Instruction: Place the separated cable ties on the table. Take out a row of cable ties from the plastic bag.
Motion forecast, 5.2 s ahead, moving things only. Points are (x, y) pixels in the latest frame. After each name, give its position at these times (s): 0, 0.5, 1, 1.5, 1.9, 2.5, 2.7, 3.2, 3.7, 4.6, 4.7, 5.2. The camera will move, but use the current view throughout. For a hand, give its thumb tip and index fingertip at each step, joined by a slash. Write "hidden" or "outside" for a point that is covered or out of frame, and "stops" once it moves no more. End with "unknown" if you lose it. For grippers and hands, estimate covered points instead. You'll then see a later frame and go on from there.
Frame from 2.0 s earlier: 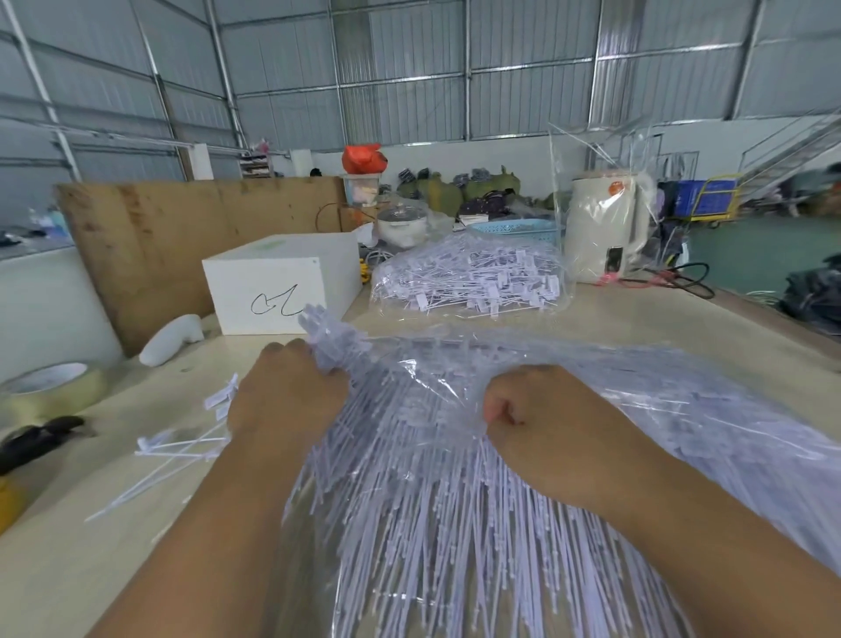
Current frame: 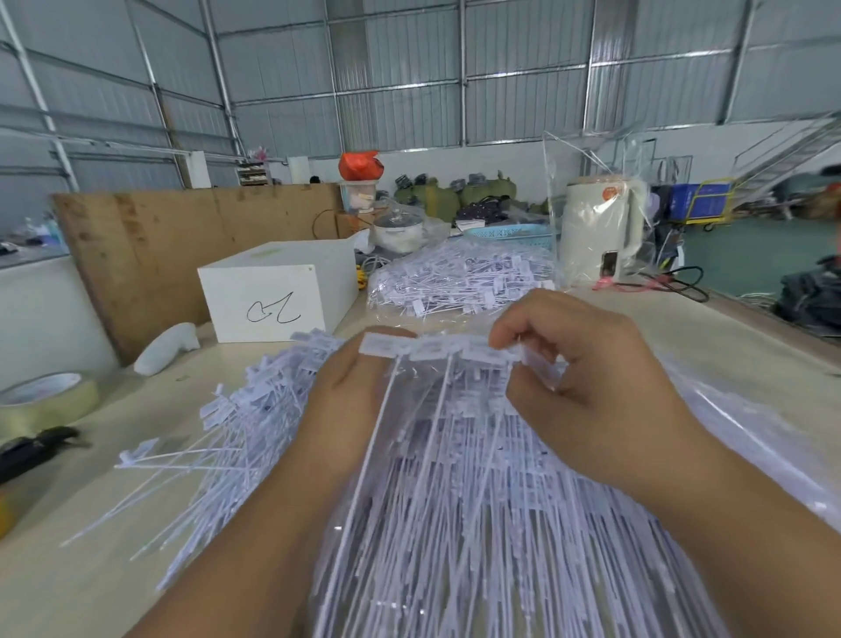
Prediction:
set of white tagged cable ties: (444, 350) (439, 350) (429, 344) (428, 344) (414, 340) (420, 324) (473, 353) (445, 387) (431, 384) (457, 373) (441, 369) (454, 402)
large clear plastic bag of cable tie rows: (526, 493) (530, 495) (540, 492) (530, 493) (512, 485) (520, 488) (520, 488) (551, 497) (561, 483) (533, 484) (534, 480) (557, 483)
right hand: (520, 367)/(491, 352) (487, 370)/(467, 338) (494, 344)/(557, 380) (453, 360)/(510, 392) (472, 369)/(544, 402) (460, 354)/(548, 383) (465, 367)/(538, 393) (465, 363)/(514, 400) (476, 399)/(614, 439) (552, 444)/(631, 396) (534, 399)/(610, 376) (498, 322)/(553, 384)

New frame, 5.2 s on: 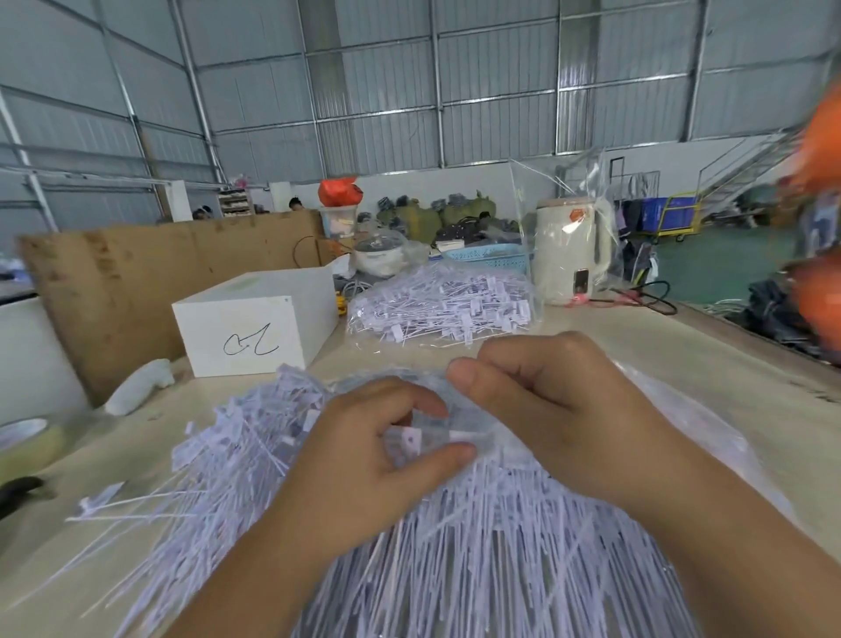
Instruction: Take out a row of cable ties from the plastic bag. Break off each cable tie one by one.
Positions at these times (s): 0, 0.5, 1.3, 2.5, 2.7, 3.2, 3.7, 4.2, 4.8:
set of white tagged cable ties: (414, 439) (426, 446) (458, 389) (467, 441) (465, 434) (451, 428) (465, 436) (468, 436) (469, 447)
left hand: (474, 449)/(455, 420) (466, 448)/(468, 421) (432, 388)/(444, 397) (448, 436)/(467, 432) (441, 438)/(464, 424) (448, 422)/(470, 404) (454, 440)/(470, 441) (448, 418)/(471, 433) (471, 466)/(499, 422)
right hand: (449, 362)/(507, 418) (426, 407)/(464, 440) (481, 396)/(505, 420) (446, 447)/(473, 423) (461, 439)/(487, 433) (510, 455)/(488, 449) (463, 443)/(504, 452) (531, 443)/(491, 430) (465, 446)/(489, 450)

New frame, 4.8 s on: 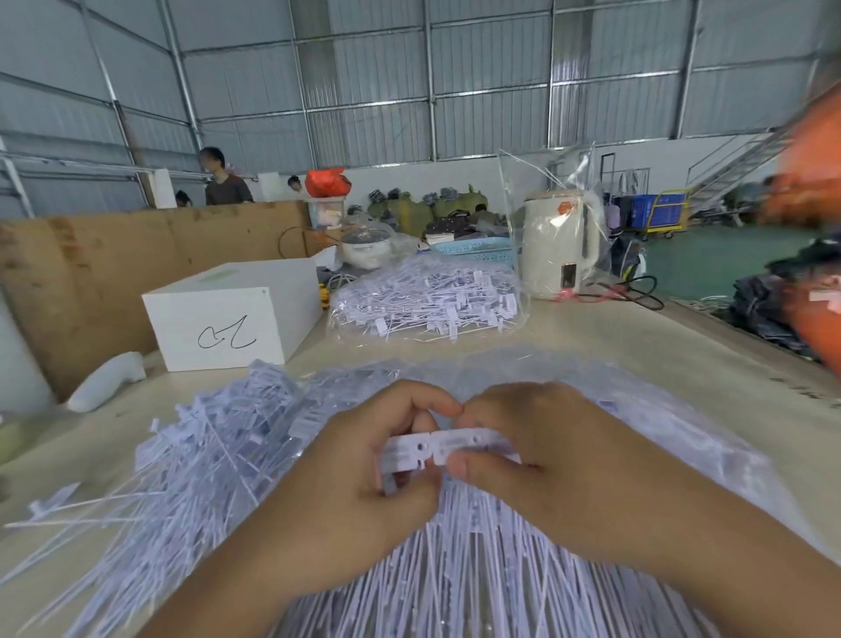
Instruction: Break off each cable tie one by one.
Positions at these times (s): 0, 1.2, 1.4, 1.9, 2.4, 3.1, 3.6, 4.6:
set of white tagged cable ties: (439, 447) (443, 436) (462, 430) (448, 409) (443, 426) (431, 408) (433, 415) (430, 401)
left hand: (441, 467)/(471, 420) (442, 414)/(460, 409) (455, 427)/(471, 406) (409, 396)/(438, 384) (439, 414)/(457, 409) (431, 392)/(445, 384) (443, 415)/(465, 395) (438, 375)/(443, 372)
right hand: (435, 446)/(461, 450) (430, 443)/(443, 385) (431, 429)/(449, 394) (445, 424)/(480, 439) (444, 432)/(488, 473) (456, 404)/(445, 371) (461, 399)/(431, 390) (450, 399)/(432, 442)

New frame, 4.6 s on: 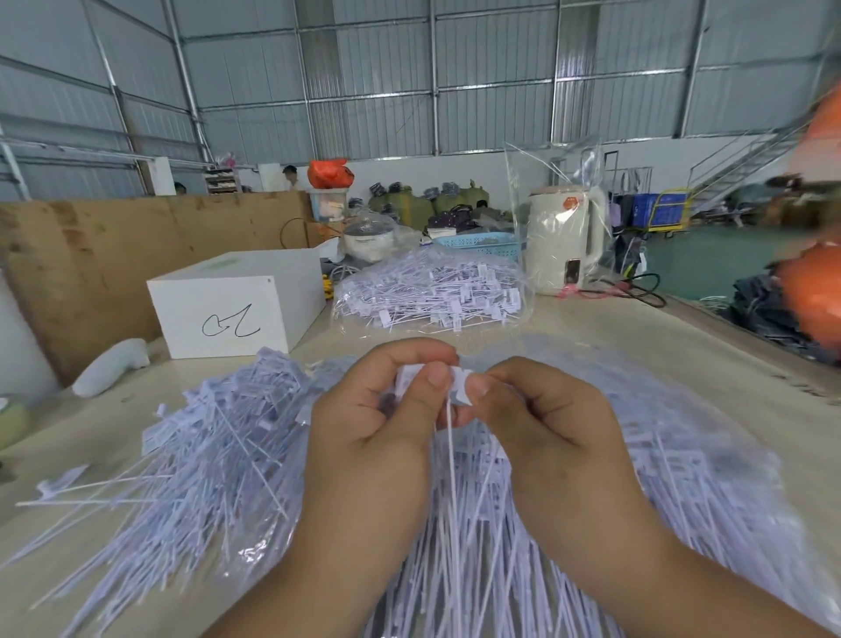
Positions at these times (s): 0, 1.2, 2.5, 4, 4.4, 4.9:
set of white tagged cable ties: (449, 385) (444, 389) (457, 414) (425, 363) (402, 364) (444, 405)
left hand: (457, 361)/(462, 357) (456, 396)/(455, 357) (465, 399)/(462, 395) (413, 354)/(404, 360) (392, 344)/(382, 335) (492, 410)/(468, 387)
right hand: (469, 384)/(450, 426) (468, 393)/(449, 369) (462, 452)/(444, 335) (461, 365)/(458, 415) (440, 379)/(446, 406) (452, 413)/(442, 383)

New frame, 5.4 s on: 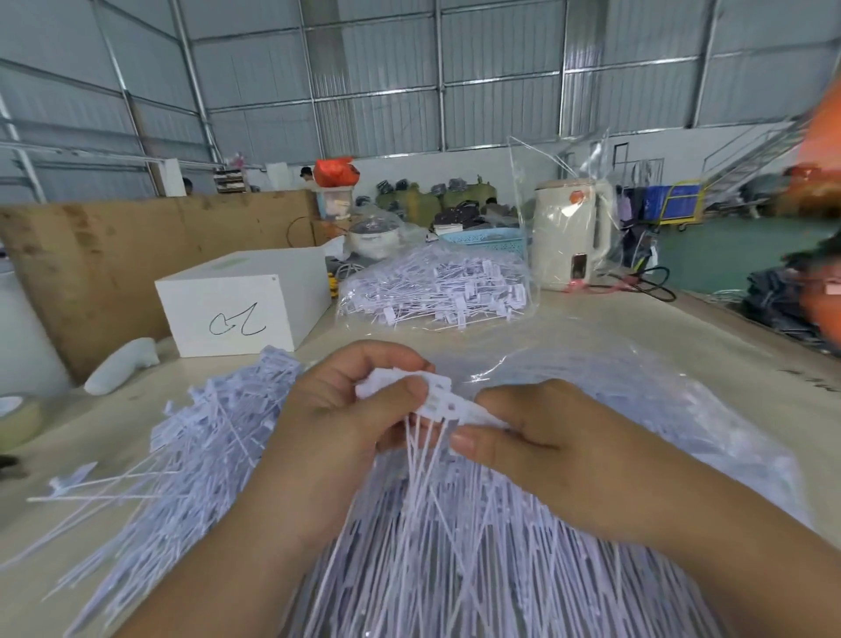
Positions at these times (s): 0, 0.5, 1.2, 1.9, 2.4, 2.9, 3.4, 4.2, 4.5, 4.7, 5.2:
set of white tagged cable ties: (431, 401) (426, 381) (444, 408) (433, 390) (443, 402) (421, 405) (421, 400) (445, 405) (454, 413) (453, 410) (433, 395)
left hand: (435, 396)/(434, 376) (423, 373)/(411, 369) (476, 415)/(466, 383) (460, 378)/(434, 356) (462, 408)/(469, 382) (435, 406)/(425, 370) (435, 381)/(417, 358) (464, 419)/(448, 372) (462, 421)/(460, 386) (474, 432)/(453, 377) (444, 396)/(413, 355)
right hand: (449, 429)/(497, 458) (462, 344)/(489, 410) (429, 443)/(431, 402) (531, 307)/(527, 367) (434, 429)/(429, 390) (456, 414)/(489, 448) (447, 381)/(475, 428) (424, 428)/(440, 340) (421, 429)/(437, 392) (421, 443)/(427, 383) (447, 426)/(497, 479)

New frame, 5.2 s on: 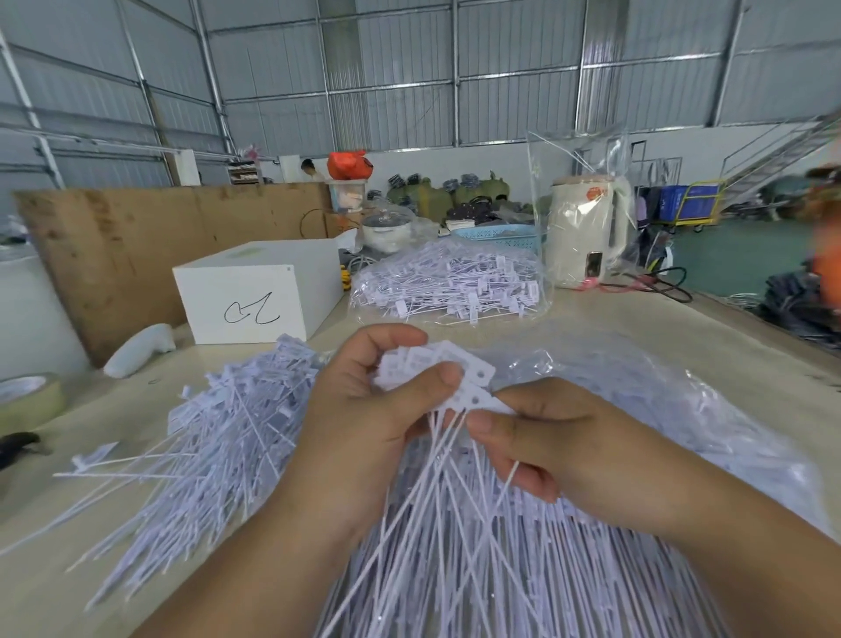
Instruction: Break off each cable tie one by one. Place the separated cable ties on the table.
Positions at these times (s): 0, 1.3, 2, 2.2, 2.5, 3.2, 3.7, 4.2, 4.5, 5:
set of white tagged cable ties: (453, 384) (459, 408) (467, 399) (473, 385) (487, 376) (308, 359) (308, 356) (319, 348) (315, 353) hidden
large clear plastic bag of cable tie rows: (532, 513) (532, 513) (532, 513) (532, 513) (532, 513) (532, 513) (532, 513) (548, 483) (566, 480) (569, 480)
left hand: (465, 385)/(434, 344) (453, 396)/(459, 341) (453, 390)/(447, 305) (488, 407)/(482, 348) (514, 469)/(523, 440) (312, 383)/(291, 394) (378, 388)/(369, 366) (291, 384)/(305, 347) (325, 362)/(334, 324) (452, 443)/(453, 400)
right hand: (466, 414)/(516, 469) (452, 403)/(445, 410) (446, 397)/(450, 392) (461, 383)/(464, 381) (483, 362)/(482, 351) (424, 473)/(450, 475) (419, 474)/(419, 428) (443, 436)/(449, 440) (496, 470)/(448, 412) (527, 451)/(491, 398)

